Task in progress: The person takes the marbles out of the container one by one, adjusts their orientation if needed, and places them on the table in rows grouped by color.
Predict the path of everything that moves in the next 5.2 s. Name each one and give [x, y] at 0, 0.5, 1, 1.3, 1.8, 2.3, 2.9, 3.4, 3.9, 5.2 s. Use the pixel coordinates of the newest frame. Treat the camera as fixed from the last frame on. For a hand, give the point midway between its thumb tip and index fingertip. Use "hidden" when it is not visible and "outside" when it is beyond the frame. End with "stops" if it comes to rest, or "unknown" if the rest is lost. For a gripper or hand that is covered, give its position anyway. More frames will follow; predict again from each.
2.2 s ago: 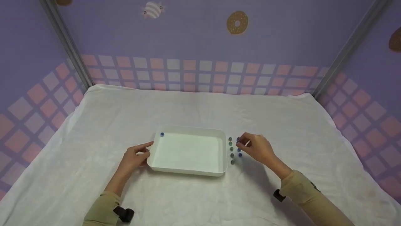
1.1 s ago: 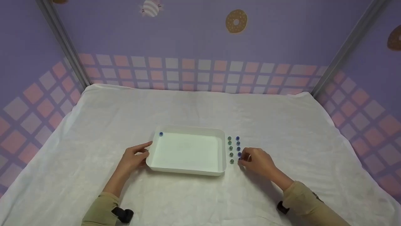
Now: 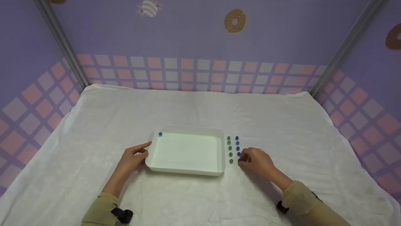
right hand: [237, 160] [238, 160] [239, 162] [240, 163] [241, 163] [243, 160] [243, 154] [237, 142] [228, 131] [180, 123]

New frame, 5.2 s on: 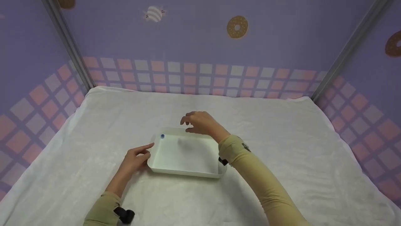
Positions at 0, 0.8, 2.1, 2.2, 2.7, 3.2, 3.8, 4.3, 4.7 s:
blue glass marble: [162, 136] [162, 136] [168, 138] [170, 139] [177, 139] [179, 138] [183, 138] [183, 134] [189, 136]
right hand: [182, 126] [165, 135] [166, 136] [167, 137] [174, 138] [176, 136] [178, 137] [180, 132] [187, 134]

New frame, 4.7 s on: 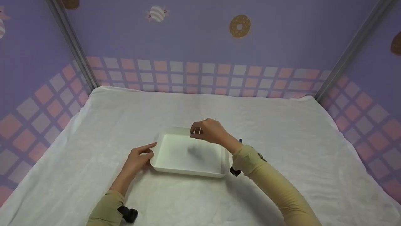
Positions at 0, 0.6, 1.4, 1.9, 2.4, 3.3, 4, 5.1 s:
blue glass marble: [192, 135] [212, 137] [240, 150] [243, 159] [245, 167] [244, 170] stops
right hand: [189, 133] [209, 135] [236, 147] [240, 157] [241, 165] [241, 169] stops

